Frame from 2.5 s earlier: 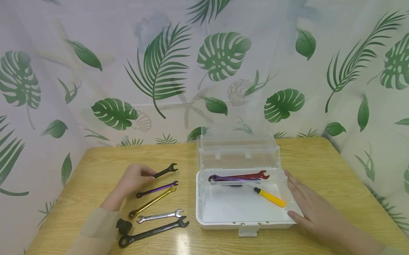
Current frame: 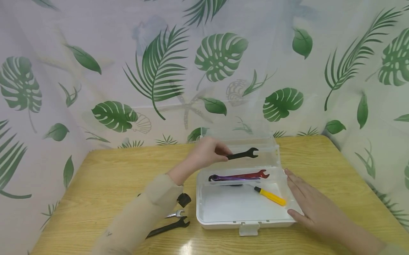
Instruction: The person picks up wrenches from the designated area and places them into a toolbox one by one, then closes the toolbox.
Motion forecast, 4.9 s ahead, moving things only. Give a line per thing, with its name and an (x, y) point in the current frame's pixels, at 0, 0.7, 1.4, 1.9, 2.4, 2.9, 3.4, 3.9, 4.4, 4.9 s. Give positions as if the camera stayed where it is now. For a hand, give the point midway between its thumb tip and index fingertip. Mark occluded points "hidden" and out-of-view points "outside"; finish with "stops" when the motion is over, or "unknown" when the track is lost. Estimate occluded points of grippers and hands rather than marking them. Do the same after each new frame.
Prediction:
black combination wrench: (235, 156) (244, 162) (243, 169) (237, 169) stops
left hand: (234, 155) (243, 159) (242, 164) (237, 163) (224, 161) (212, 159) (197, 159) (180, 162) (166, 164) (163, 175)

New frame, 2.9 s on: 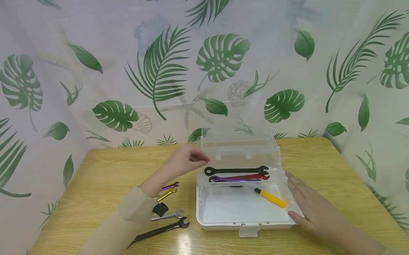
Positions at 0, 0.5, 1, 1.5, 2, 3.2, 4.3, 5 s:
left hand: (213, 160) (198, 160) (181, 163) (167, 164) (164, 175) (167, 185) (167, 185) (168, 178)

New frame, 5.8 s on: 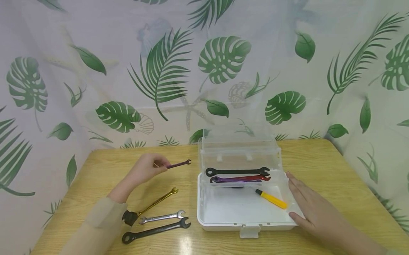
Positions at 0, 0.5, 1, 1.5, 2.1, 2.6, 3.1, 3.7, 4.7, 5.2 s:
small purple wrench: (171, 166) (181, 159) (199, 157) (218, 160) (235, 167) (240, 175) (237, 177) stops
left hand: (178, 164) (186, 158) (202, 155) (218, 157) (233, 164) (239, 170) (240, 168) (232, 165) (209, 167) (192, 172)

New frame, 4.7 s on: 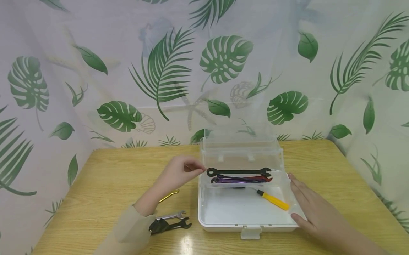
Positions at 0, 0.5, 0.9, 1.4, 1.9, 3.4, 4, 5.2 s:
gold ratchet wrench: (163, 200) (163, 200) (163, 200) (163, 200) (163, 200) (164, 199) (165, 199) (170, 189)
left hand: (210, 167) (193, 172) (182, 179) (175, 185) (171, 188) (172, 195) (174, 194) (179, 183)

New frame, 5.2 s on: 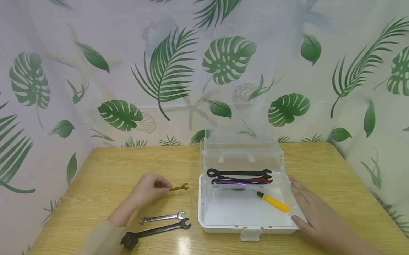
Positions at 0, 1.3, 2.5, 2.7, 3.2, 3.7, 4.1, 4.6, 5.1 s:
gold ratchet wrench: (171, 189) (197, 168) (245, 168) (248, 170) (250, 171) (251, 173) (250, 172) (246, 172) (246, 172)
left hand: (179, 184) (203, 164) (247, 164) (251, 165) (253, 167) (252, 167) (253, 167) (250, 164) (238, 162)

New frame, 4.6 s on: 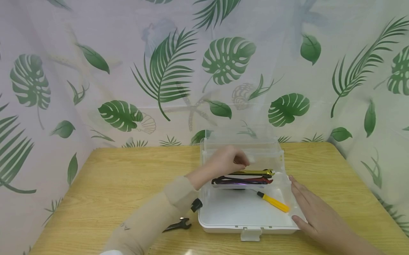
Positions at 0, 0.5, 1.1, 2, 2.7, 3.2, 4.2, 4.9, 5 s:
silver open-end wrench: (182, 219) (182, 219) (182, 219) (182, 219) (182, 219) (182, 219) (171, 216) stops
left hand: (250, 164) (238, 162) (220, 164) (188, 178) (177, 192) (177, 200) (178, 209) stops

